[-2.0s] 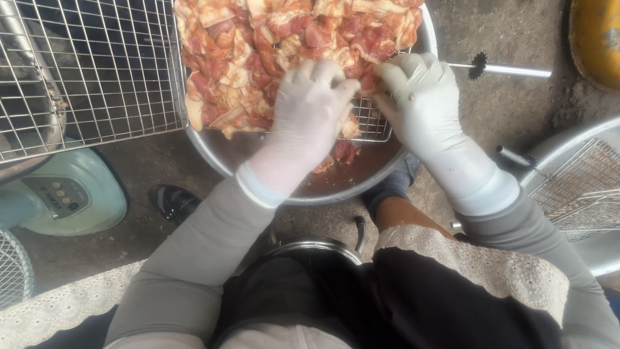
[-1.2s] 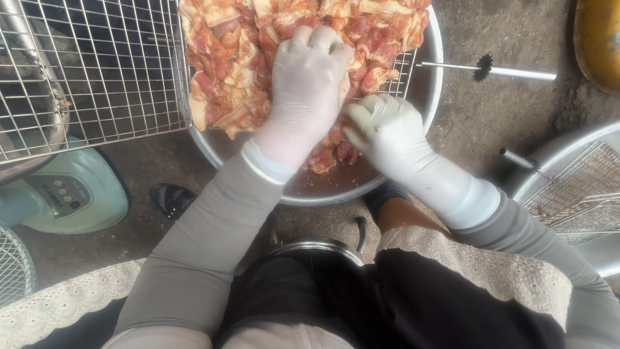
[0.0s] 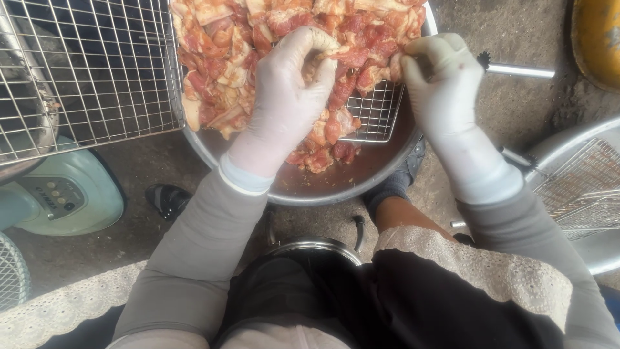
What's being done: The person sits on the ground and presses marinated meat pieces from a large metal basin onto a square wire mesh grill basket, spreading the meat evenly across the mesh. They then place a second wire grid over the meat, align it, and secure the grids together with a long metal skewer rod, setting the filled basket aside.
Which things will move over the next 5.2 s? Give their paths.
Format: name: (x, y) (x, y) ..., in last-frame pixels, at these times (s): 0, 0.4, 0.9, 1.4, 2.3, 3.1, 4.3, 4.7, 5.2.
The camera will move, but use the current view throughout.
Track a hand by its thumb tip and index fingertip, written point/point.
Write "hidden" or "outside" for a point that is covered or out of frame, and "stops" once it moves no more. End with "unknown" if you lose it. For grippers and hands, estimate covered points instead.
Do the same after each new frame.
long red meat slice with fat: (349, 60) (338, 55) (349, 65) (335, 60) (346, 65) hidden hidden hidden hidden
pale fatty meat piece: hidden hidden hidden hidden hidden hidden (264, 47) (288, 41) hidden
left hand: (331, 57)/(331, 51) (322, 45)/(323, 38) (340, 63)/(339, 28) (327, 54)/(325, 31) (328, 82)/(339, 57) (337, 97)/(341, 84) (261, 39)/(265, 26) (285, 51)/(286, 43) (292, 72)/(285, 67)
right hand: (409, 57)/(412, 56) (400, 69)/(403, 63) (366, 88)/(361, 79) (348, 105)/(337, 89) (365, 84)/(353, 77) (368, 91)/(356, 67) (365, 106)/(345, 79) (362, 107)/(342, 80) (363, 105)/(348, 80)

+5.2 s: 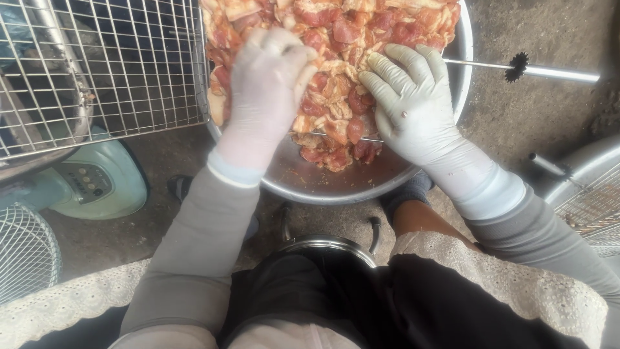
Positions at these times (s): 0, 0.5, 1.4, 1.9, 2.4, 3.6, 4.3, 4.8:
small pink meat slice: hidden hidden hidden hidden hidden (332, 85) (338, 98) (377, 118)
left hand: (314, 63)/(307, 58) (317, 64)/(310, 67) (348, 62)/(347, 1) (317, 20)/(316, 23) (301, 11)/(304, 7) (320, 87)/(323, 80) (324, 102)/(332, 97) (372, 128)/(375, 122)
right hand: (384, 101)/(370, 74) (385, 103)/(370, 74) (418, 86)/(416, 47) (428, 86)/(425, 58) (419, 86)/(421, 64) (365, 47)/(363, 17) (376, 90)/(365, 36) (387, 120)/(390, 93)

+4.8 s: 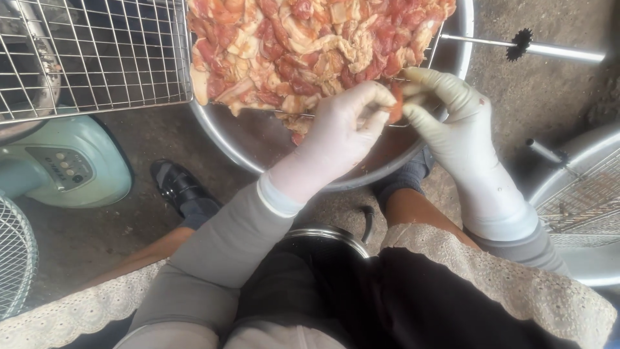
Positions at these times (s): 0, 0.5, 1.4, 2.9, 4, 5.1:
small pink meat slice: (394, 103) (374, 101) hidden hidden hidden hidden
small orange-red meat piece: hidden hidden (351, 148) (399, 113) hidden hidden
dark red meat slice: hidden hidden hidden (347, 146) (425, 70) (415, 80)
left hand: (389, 112)/(393, 107) (367, 97)/(358, 85) (338, 156)/(344, 150) (336, 148)/(340, 142) (426, 67)/(430, 54) (298, 149)/(317, 135)
right hand: (403, 105)/(410, 76) (385, 106)/(383, 89) (420, 112)/(416, 105) (428, 104)/(429, 94) (424, 111)/(420, 101) (430, 97)/(427, 91)

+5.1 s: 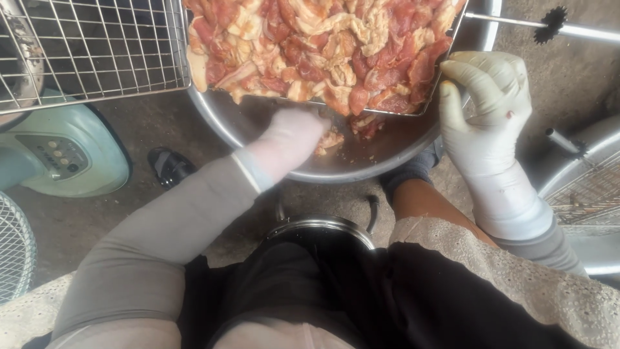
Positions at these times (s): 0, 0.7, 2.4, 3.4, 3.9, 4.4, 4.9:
small marinated meat piece: hidden hidden (480, 7) (469, 18) (469, 18) (469, 18) hidden
left hand: (300, 137)/(319, 122) (319, 119)/(326, 113) unknown
right hand: (446, 83)/(443, 77) (446, 81)/(441, 78) (469, 19)/(488, 2) (471, 36)/(478, 7) (474, 28)/(475, 15) (485, 37)/(482, 20) (486, 35)/(481, 18)

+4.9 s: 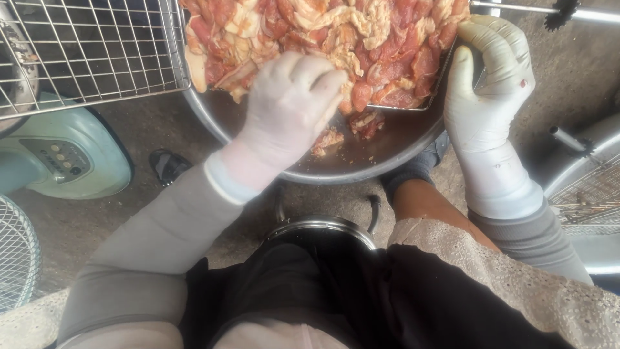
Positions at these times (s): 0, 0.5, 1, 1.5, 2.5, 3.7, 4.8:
fatty marinated meat chunk: (345, 91) (342, 92) (347, 83) (333, 80) stops
tan fatty meat strip: hidden hidden hidden hidden (338, 135) (421, 83) hidden
left hand: (334, 88)/(340, 72) (331, 78)/(335, 69) (346, 94)/(345, 91) (299, 127)/(316, 102) (344, 145)/(353, 140) (397, 116)/(405, 102) (418, 70)/(447, 41)
right hand: (466, 53)/(460, 37) (464, 54)/(457, 37) (463, 54)/(456, 37) (472, 56)/(460, 37) (348, 146)/(341, 119) (435, 89)/(438, 64) (433, 99)/(434, 96)

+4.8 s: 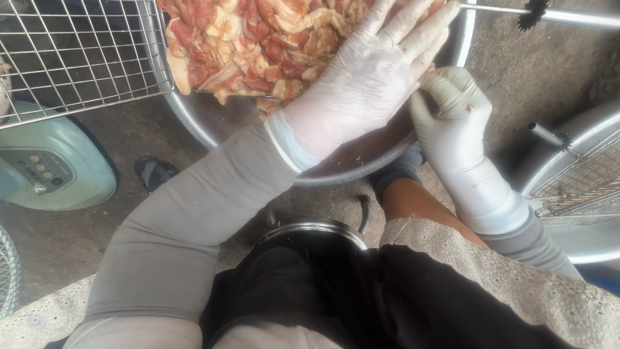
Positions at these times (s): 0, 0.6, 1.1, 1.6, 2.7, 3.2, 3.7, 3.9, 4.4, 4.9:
hinged wire grill basket with rod handle: (305, 15) (305, 15) (305, 15) (305, 15) (305, 15) (305, 15) outside outside outside outside
left hand: (403, 60)/(431, 29) (349, 159)/(351, 134) (277, 134)/(281, 131) (294, 115)/(297, 115) (298, 94)/(284, 84) (318, 90)/(312, 84) (347, 112)/(343, 40) (343, 91)/outside outside outside
right hand: (419, 89)/(420, 86) (438, 62)/(439, 17) (455, 63)/(451, 32) (463, 66)/(451, 36) (334, 91)/(334, 85) (490, 29)/outside (511, 10)/outside (503, 4)/outside (506, 22)/(515, 17) (521, 4)/(524, 7)

